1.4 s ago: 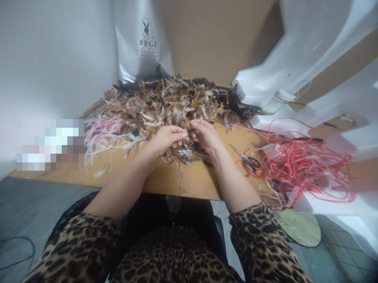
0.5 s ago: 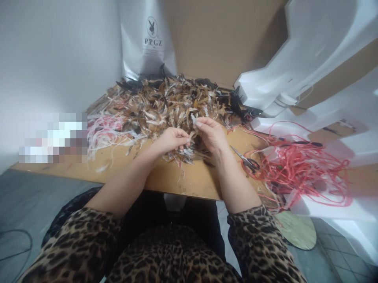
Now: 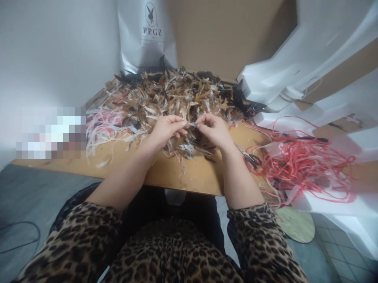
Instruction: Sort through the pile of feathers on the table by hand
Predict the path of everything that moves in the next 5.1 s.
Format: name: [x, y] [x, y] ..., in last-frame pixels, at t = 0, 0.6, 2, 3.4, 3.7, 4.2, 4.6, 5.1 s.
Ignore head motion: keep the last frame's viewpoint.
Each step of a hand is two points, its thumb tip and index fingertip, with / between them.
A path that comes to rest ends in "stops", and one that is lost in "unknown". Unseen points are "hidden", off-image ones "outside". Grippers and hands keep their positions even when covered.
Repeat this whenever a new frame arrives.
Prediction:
left hand: [189, 123]/[187, 124] [189, 127]/[189, 127] [191, 129]/[191, 131] [190, 122]/[190, 126] [190, 121]/[192, 126] [191, 120]/[190, 127] [190, 123]/[190, 126] [191, 131]/[191, 134]
right hand: [198, 127]/[197, 126] [192, 126]/[192, 124] [189, 124]/[193, 125] [191, 121]/[196, 124] [191, 120]/[196, 123] [189, 118]/[194, 123] [191, 120]/[198, 126] [188, 124]/[193, 128]

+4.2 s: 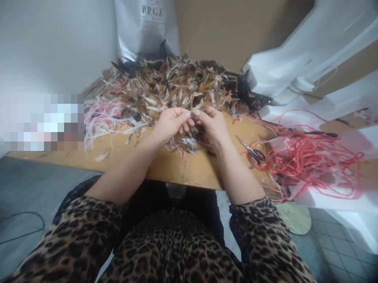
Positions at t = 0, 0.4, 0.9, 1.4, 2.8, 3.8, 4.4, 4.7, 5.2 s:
small bunch of brown and white feathers: [196, 110] [196, 112] [193, 114] [192, 112] [186, 106] [192, 109] [195, 115] stops
left hand: [194, 112]/[193, 120] [194, 115]/[193, 118] [195, 124]/[194, 127] [196, 123]/[195, 125] [189, 114]/[188, 115] [190, 118]/[191, 118] [196, 122]/[193, 124] stops
right hand: [193, 110]/[197, 115] [195, 111]/[202, 119] [191, 115]/[196, 121] [192, 112]/[197, 118] [190, 140]/[187, 140] [201, 116]/[200, 118] [200, 112]/[199, 122] [198, 114]/[203, 120] [194, 118]/[200, 121]

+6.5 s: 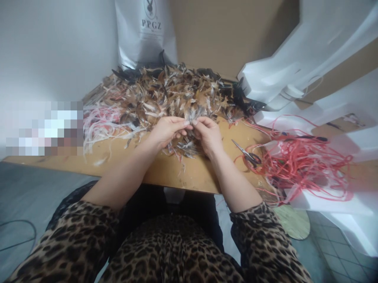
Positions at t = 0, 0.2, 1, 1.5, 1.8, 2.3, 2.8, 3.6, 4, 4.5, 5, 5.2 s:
small bunch of brown and white feathers: [190, 115] [191, 112] [193, 115] [193, 115] [193, 115] [194, 116] [193, 115] [190, 116] [183, 107] [178, 100] [173, 92] [163, 90]
left hand: [192, 124]/[191, 126] [191, 124]/[190, 125] [190, 126]/[188, 123] [191, 127]/[190, 125] [192, 128]/[190, 124] [195, 129]/[191, 125] [191, 129]/[189, 127] [193, 124]/[189, 126] [186, 119]/[185, 119] unknown
right hand: [192, 119]/[196, 124] [191, 121]/[194, 125] [190, 124]/[193, 125] [190, 123]/[196, 127] [190, 124]/[196, 128] [192, 122]/[197, 127] [192, 121]/[197, 127] [195, 116]/[196, 124] [187, 122]/[185, 124] unknown

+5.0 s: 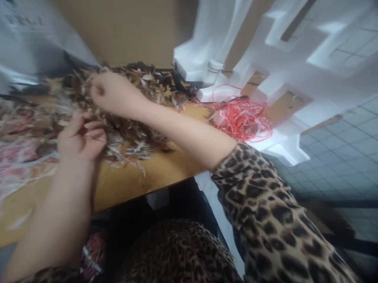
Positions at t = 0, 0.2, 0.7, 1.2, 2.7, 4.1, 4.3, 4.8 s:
small bunch of brown and white feathers: [81, 97] [64, 99] [102, 108] [105, 113] [117, 115] [112, 112] [108, 111] [116, 115]
left hand: [83, 113]/[80, 115] [85, 113]/[79, 115] [114, 122]/[111, 124] [117, 125]/[116, 126] [125, 126]/[127, 127] [119, 124]/[120, 124] [117, 124]/[116, 123] [124, 129]/[124, 127]

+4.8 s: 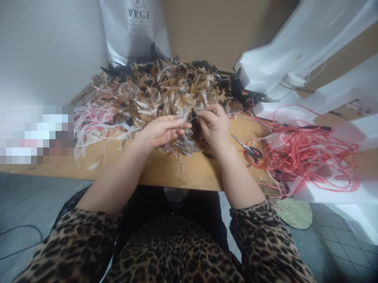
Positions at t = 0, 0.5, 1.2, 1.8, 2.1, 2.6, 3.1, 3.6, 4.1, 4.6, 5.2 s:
small bunch of brown and white feathers: [183, 109] [182, 107] [185, 108] [188, 111] [189, 111] [189, 110] [179, 101] [178, 103] [186, 112] stops
left hand: [184, 123]/[185, 122] [183, 119]/[183, 119] [188, 119]/[187, 120] [188, 123]/[189, 123] [189, 125]/[190, 125] [189, 123]/[188, 125] [182, 113]/[180, 117] [182, 113]/[181, 116] [188, 122]/[187, 123] [189, 123]/[187, 124] [190, 125]/[188, 126]
right hand: [201, 116]/[195, 115] [199, 115]/[198, 112] [192, 114]/[196, 122] [188, 119]/[192, 123] [188, 118]/[193, 122] [188, 116]/[191, 121] [181, 139]/[182, 138] [198, 118]/[195, 117] [200, 115]/[194, 116] [199, 116]/[193, 116] [197, 117]/[191, 117]

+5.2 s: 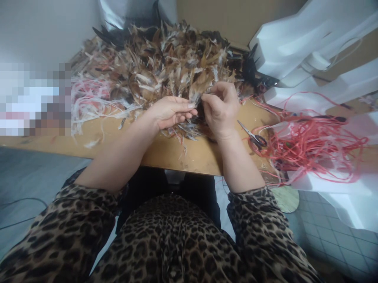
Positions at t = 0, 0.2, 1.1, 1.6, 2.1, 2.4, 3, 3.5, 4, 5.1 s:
small bunch of brown and white feathers: [196, 91] [196, 92] [195, 89] [195, 88] [192, 86] [192, 88] [195, 84] [195, 86] [197, 87] [187, 75]
left hand: [197, 105]/[195, 107] [198, 106]/[195, 107] [196, 106]/[197, 108] [195, 104]/[194, 108] [193, 103]/[193, 105] [192, 105]/[193, 102] [196, 98]/[194, 100] [195, 102]/[196, 103] [198, 104]/[195, 107] [191, 92]/[188, 97]
right hand: [206, 97]/[198, 96] [205, 97]/[199, 96] [197, 98]/[202, 103] [205, 94]/[211, 86] [220, 84]/[221, 90] [214, 88]/[215, 92] [202, 89]/[202, 102] [199, 92]/[204, 105] [197, 95]/[202, 105] [186, 130]/[184, 131]

